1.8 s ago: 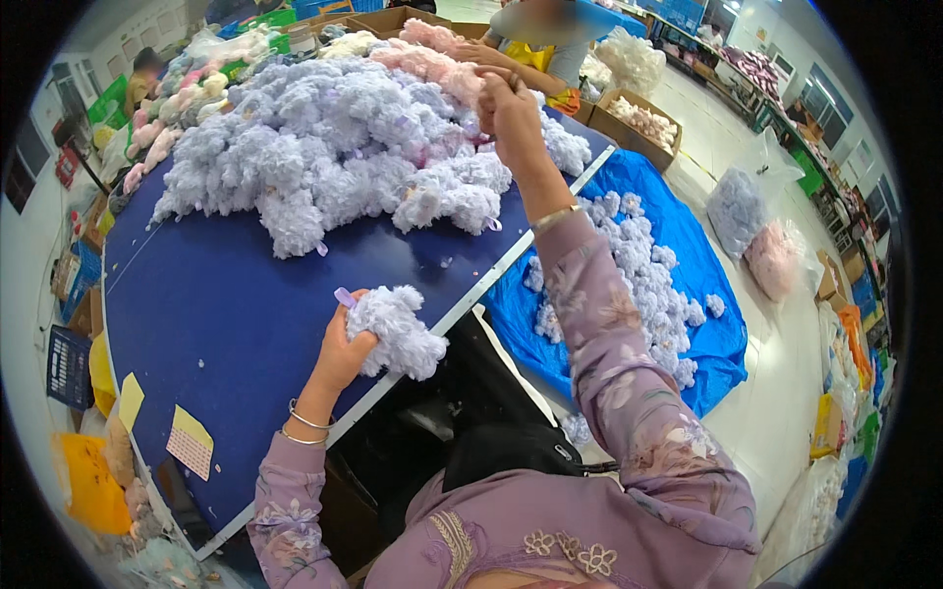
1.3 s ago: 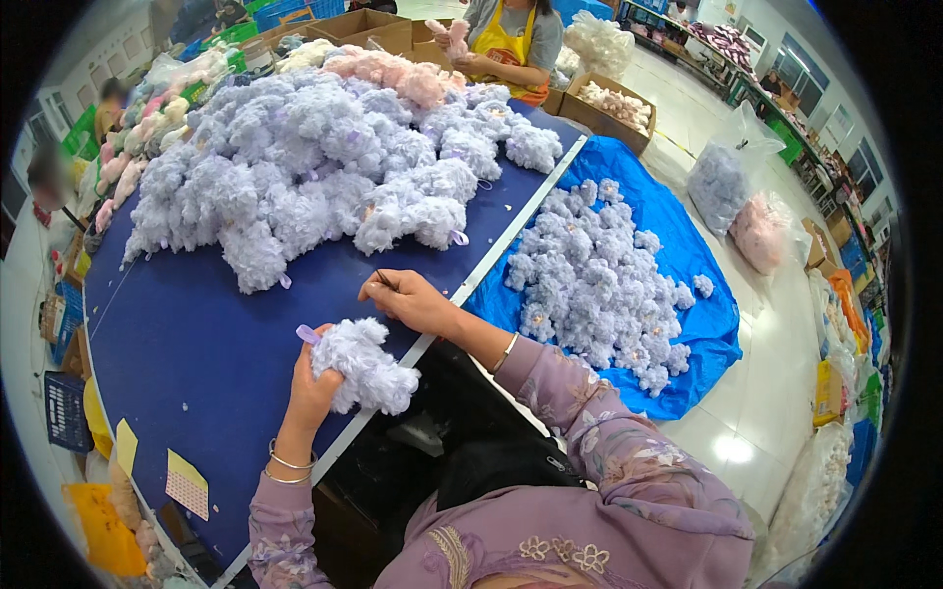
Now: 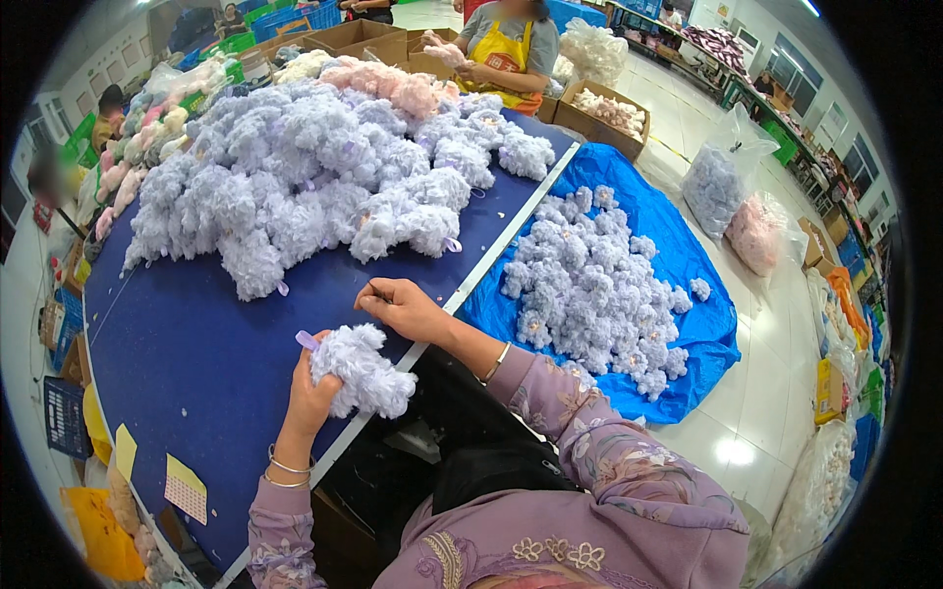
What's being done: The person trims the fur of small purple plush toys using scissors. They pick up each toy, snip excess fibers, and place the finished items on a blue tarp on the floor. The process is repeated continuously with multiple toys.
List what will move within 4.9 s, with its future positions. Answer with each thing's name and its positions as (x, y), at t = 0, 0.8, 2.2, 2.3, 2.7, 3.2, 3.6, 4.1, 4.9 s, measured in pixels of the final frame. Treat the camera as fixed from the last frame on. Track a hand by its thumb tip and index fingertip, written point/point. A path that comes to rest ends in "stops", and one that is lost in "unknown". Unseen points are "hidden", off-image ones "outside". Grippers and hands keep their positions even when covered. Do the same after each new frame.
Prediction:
small thread snips with red cord: (379, 297) (388, 351) (457, 265) (440, 288) (368, 326) (373, 319) (387, 322) (375, 329) (410, 357)
fluffy purple plush toy: (361, 370) (342, 354) hidden hidden hidden hidden hidden hidden hidden
fluffy purple plush toy: (429, 230) (429, 230) (427, 185) (388, 225) (317, 334) (329, 346) (334, 332) (327, 351) (358, 297)
fluffy purple plush toy: (377, 233) (377, 233) (377, 233) (377, 233) (377, 233) (377, 233) (377, 233) (377, 233) (391, 251)
left hand: (338, 374)/(335, 336) (322, 362)/(317, 324) (334, 347)/(336, 322) (329, 344)/(330, 318) (340, 348)/(346, 338) (361, 364)/(361, 359) (358, 366)/(370, 348) (307, 339)/(315, 337) (303, 336)/(311, 327)
right hand: (363, 302)/(359, 308) (365, 371)/(368, 355) (435, 205)/(431, 200) (406, 239)/(397, 239) (332, 342)/(338, 315) (339, 347)/(342, 330) (353, 349)/(355, 326) (342, 358)/(344, 339) (391, 293)/(391, 299)

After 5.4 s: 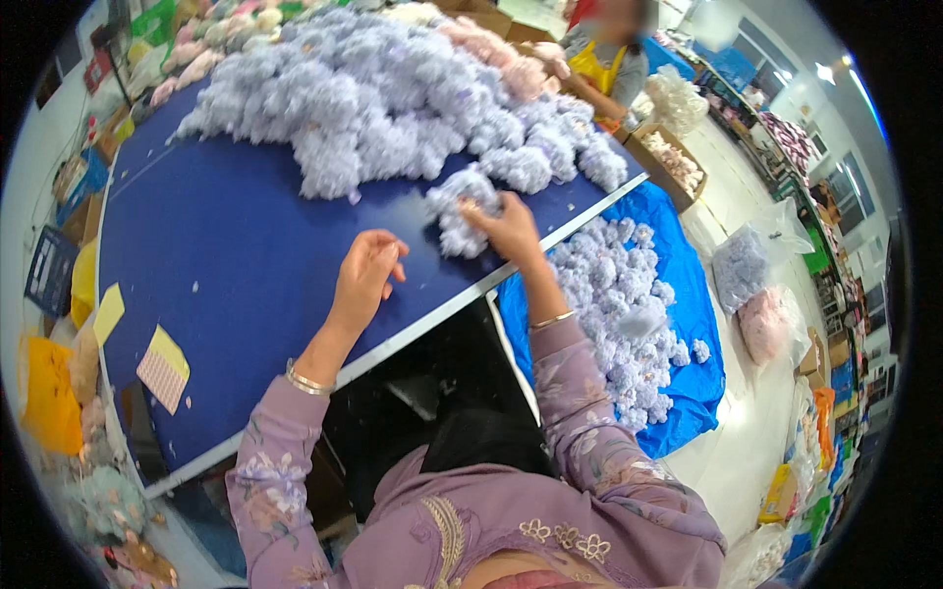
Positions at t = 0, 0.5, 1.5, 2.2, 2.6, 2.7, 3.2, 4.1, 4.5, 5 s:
small thread snips with red cord: (462, 263) (460, 232) (453, 228) (450, 239) (450, 230) (451, 232) (454, 234) hidden hidden hidden
fluffy purple plush toy: (464, 211) (401, 231) (407, 248) (395, 247) (396, 251) (399, 254) (395, 256) (401, 270) stops
left hand: (390, 248)/(394, 242) (391, 242)/(366, 214) (416, 284)/(417, 274) (412, 285)/(413, 273) (414, 289)/(415, 268) (414, 293)/(415, 271) (415, 293)/(415, 267) (406, 295)/(408, 266) (412, 295)/(413, 278) (411, 303)/(414, 271)
right hand: (470, 207)/(491, 202) (434, 240)/(436, 253) (407, 257)/(409, 229) (405, 261)/(407, 232) (406, 266)/(409, 225) (407, 266)/(409, 226) (418, 268)/(420, 234) (413, 300)/(420, 249) stops

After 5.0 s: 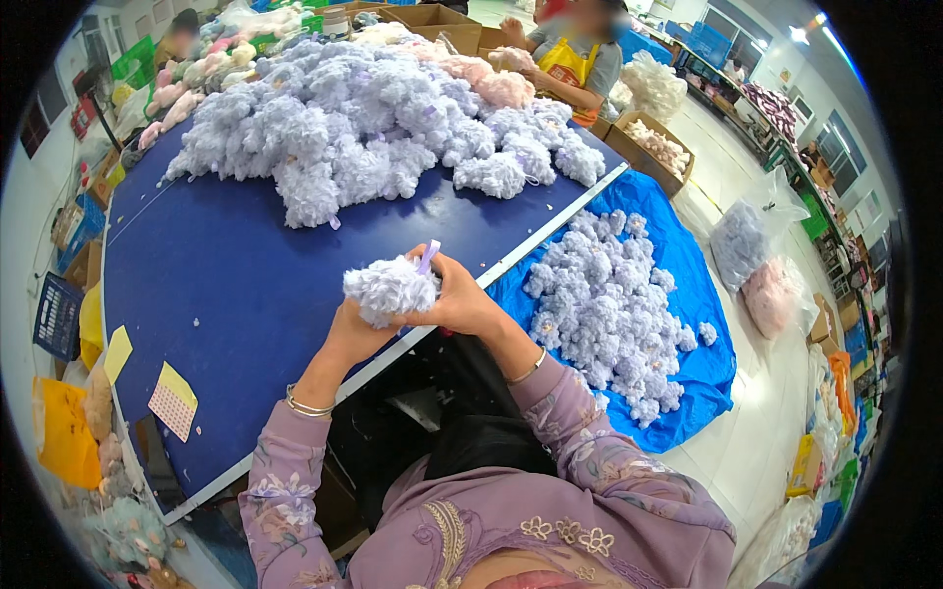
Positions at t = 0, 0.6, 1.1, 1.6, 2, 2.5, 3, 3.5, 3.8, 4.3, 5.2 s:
small thread snips with red cord: hidden (424, 267) (422, 234) hidden hidden hidden hidden (405, 257) (408, 254) (408, 253) (411, 273)
fluffy purple plush toy: (390, 292) (358, 258) (378, 274) (383, 281) (380, 297) (380, 300) (381, 301) (393, 303) (392, 301) (393, 311) (369, 282)
left hand: (399, 320)/(398, 289) (385, 280)/(374, 250) (355, 259)/(387, 251) (369, 279)/(353, 252) (356, 303)/(361, 252) (363, 303)/(364, 254) (366, 307)/(370, 265) (372, 314)/(375, 265) (375, 300)/(375, 264) (375, 306)/(378, 270) (359, 275)/(344, 253)
right hand: (396, 320)/(399, 270) (391, 264)/(397, 260) (387, 248)/(400, 242) (392, 264)/(404, 251) (377, 284)/(387, 268) (377, 286)/(384, 269) (373, 284)/(380, 267) (385, 277)/(389, 271) (382, 268)/(385, 270) (390, 261)/(390, 269) (396, 285)/(407, 276)

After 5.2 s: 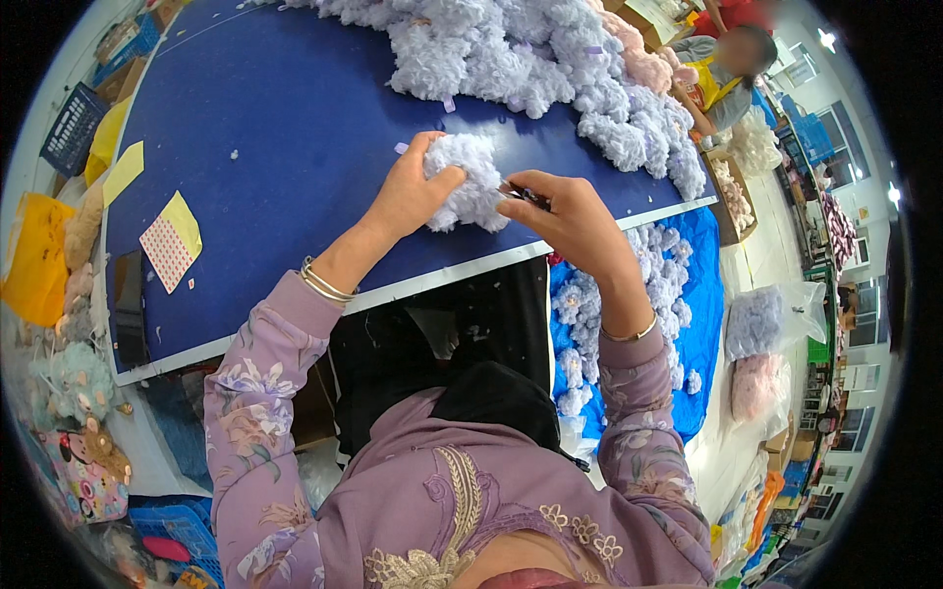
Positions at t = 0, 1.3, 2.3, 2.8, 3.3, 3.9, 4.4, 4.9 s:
small thread snips with red cord: (528, 196) (495, 183) (503, 163) (491, 177) (510, 142) (476, 176) (480, 172) (472, 179)
left hand: (461, 170)/(447, 140) (459, 163)/(456, 148) (467, 189)/(466, 155) (466, 194)/(464, 161) (444, 167)/(444, 142) (450, 162)/(441, 136) (452, 160)/(447, 137) (459, 161)/(460, 143)
right hand: (511, 201)/(517, 196) (486, 196)/(495, 196) (482, 168)/(486, 185) (472, 177)/(478, 191) (503, 154)/(508, 157) (487, 191)/(505, 197) (487, 183)/(505, 193) (465, 187)/(481, 191)

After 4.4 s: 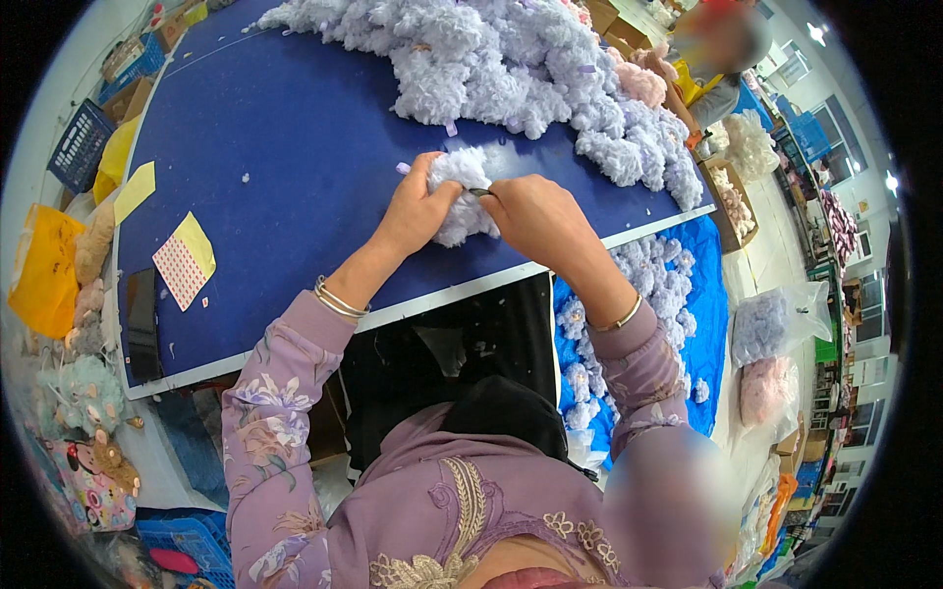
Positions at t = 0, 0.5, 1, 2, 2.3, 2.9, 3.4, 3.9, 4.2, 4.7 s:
small thread snips with red cord: (482, 193) (474, 201) (490, 208) (507, 178) (503, 185) (495, 203) (489, 208) (487, 203) (485, 207) (498, 211)
fluffy purple plush toy: (463, 194) (468, 209) (467, 209) (471, 214) (471, 217) (469, 210) (467, 211) (470, 210) (473, 213) (476, 216)
left hand: (455, 183)/(449, 160) (462, 184)/(462, 165) (455, 174)/(465, 169) (472, 204)/(471, 175) (473, 213)/(471, 180) (465, 199)/(462, 175) (465, 193)/(466, 176) (465, 192)/(465, 175) (471, 188)/(466, 174) (466, 181)/(473, 178)
right hand: (489, 204)/(507, 213) (468, 208)/(484, 211) (489, 218)/(485, 221) (485, 191)/(484, 207) (481, 198)/(483, 216) (503, 210)/(515, 220) (496, 215)/(518, 228) (492, 214)/(515, 224) (489, 210)/(508, 216) (491, 217)/(491, 228)

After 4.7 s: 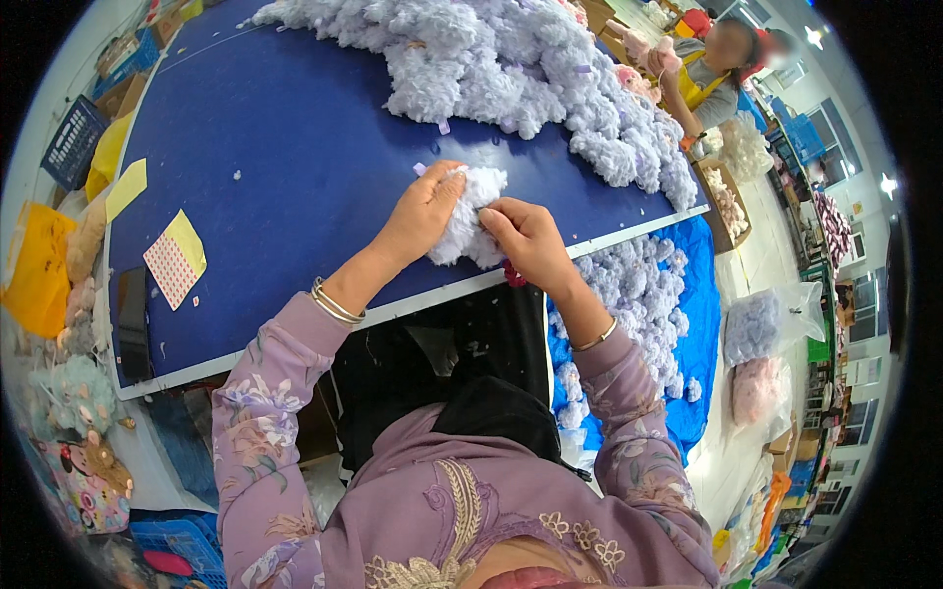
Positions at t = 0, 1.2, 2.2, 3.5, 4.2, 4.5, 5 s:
small thread snips with red cord: (491, 211) (510, 171) (499, 183) (501, 181) (492, 205) (495, 205) hidden
fluffy purple plush toy: (469, 215) (475, 212) (473, 212) (472, 216) (476, 218) (477, 223) (449, 206)
left hand: (459, 180)/(466, 177) (472, 187)/(465, 165) (465, 205)/(466, 166) (458, 195)/(448, 197) (464, 195)/(454, 196) (468, 201)/(459, 199) (443, 184)/(434, 188)
right hand: (483, 217)/(484, 227) (490, 182)/(492, 204) (482, 193)/(475, 208) (504, 188)/(511, 203) (494, 216)/(517, 222) (492, 215)/(517, 218) (456, 211)/(465, 220)

